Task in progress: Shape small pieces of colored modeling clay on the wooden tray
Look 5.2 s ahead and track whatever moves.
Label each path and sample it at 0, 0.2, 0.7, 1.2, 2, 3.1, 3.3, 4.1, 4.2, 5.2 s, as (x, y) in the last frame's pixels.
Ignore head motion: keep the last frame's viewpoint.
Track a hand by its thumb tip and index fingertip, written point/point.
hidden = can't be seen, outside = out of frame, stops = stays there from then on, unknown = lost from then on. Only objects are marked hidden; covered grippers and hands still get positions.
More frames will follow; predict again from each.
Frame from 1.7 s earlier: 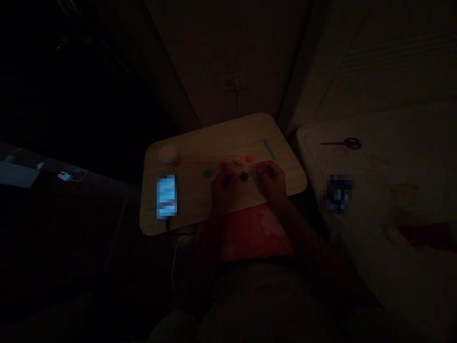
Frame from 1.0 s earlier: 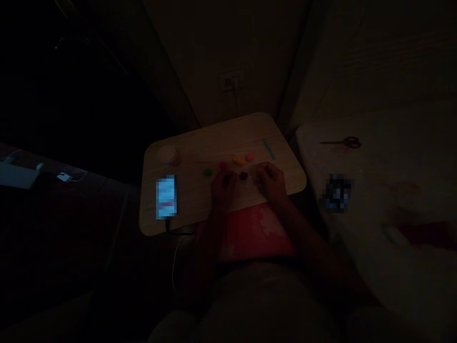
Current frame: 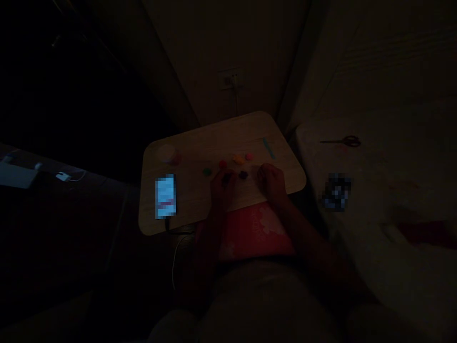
right hand: (263, 163)/(263, 178) (258, 165)/(257, 172) (251, 171)/(251, 171) (257, 167)/(259, 177) (252, 171)/(254, 173) (256, 168)/(254, 167) (254, 169)/(254, 170) (258, 165)/(260, 168) (257, 166)/(257, 167) (266, 161)/(263, 174)

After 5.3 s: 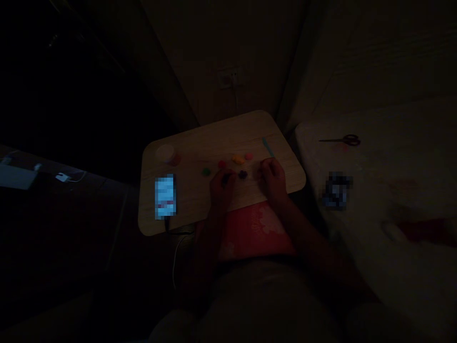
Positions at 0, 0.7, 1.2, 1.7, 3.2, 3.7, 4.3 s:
right hand: (262, 162)/(262, 169) (256, 166)/(258, 165) (266, 160)/(263, 174) (254, 167)/(253, 168) (256, 166)/(253, 168) (253, 169)/(255, 168) (259, 164)/(259, 174)

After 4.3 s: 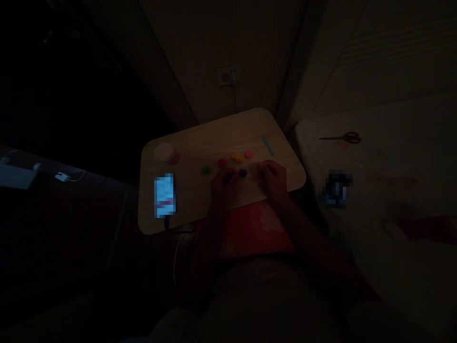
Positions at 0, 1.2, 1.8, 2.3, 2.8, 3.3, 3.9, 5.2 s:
right hand: (258, 162)/(259, 173) (256, 163)/(257, 166) (250, 169)/(253, 165) (248, 172)/(249, 171) (247, 173)/(248, 170) (247, 175)/(248, 173) (246, 176)/(246, 175) (255, 164)/(252, 167)

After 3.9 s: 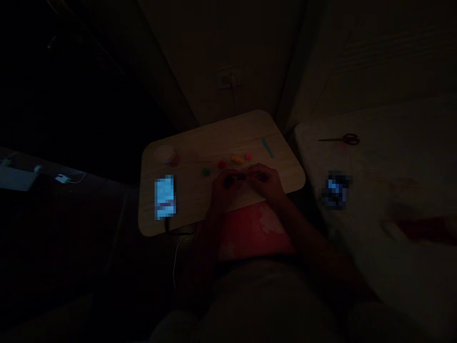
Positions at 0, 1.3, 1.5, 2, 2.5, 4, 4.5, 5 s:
right hand: (246, 178)/(246, 176) (255, 166)/(252, 168) (253, 168)/(252, 169) (242, 180)/(242, 175) (243, 179)/(242, 178) (251, 170)/(247, 170) (252, 169)/(258, 176) (257, 164)/(252, 159)

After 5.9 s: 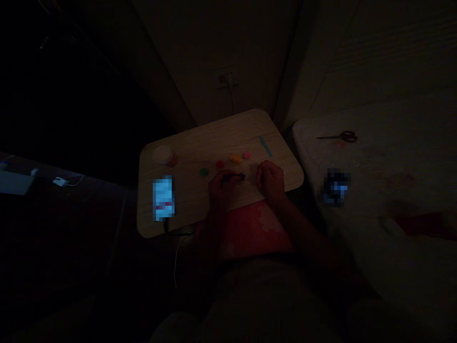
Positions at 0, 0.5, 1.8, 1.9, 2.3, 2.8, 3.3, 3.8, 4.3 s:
right hand: (260, 161)/(259, 175) (253, 164)/(251, 163) (255, 164)/(256, 166) (256, 163)/(256, 167) (257, 161)/(257, 176) (252, 166)/(255, 168) (250, 169)/(249, 170) (256, 163)/(258, 177) (255, 164)/(252, 164)

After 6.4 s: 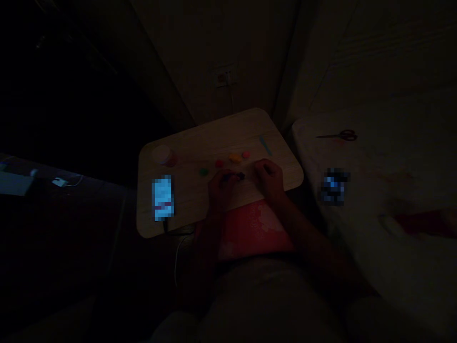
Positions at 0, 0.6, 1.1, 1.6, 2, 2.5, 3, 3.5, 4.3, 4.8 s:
right hand: (254, 163)/(255, 172) (252, 165)/(250, 167) (256, 162)/(255, 174) (254, 164)/(252, 164) (253, 164)/(255, 162) (260, 158)/(258, 169) (254, 162)/(253, 164) (253, 164)/(254, 167) (247, 171)/(247, 171) (246, 173)/(247, 170)

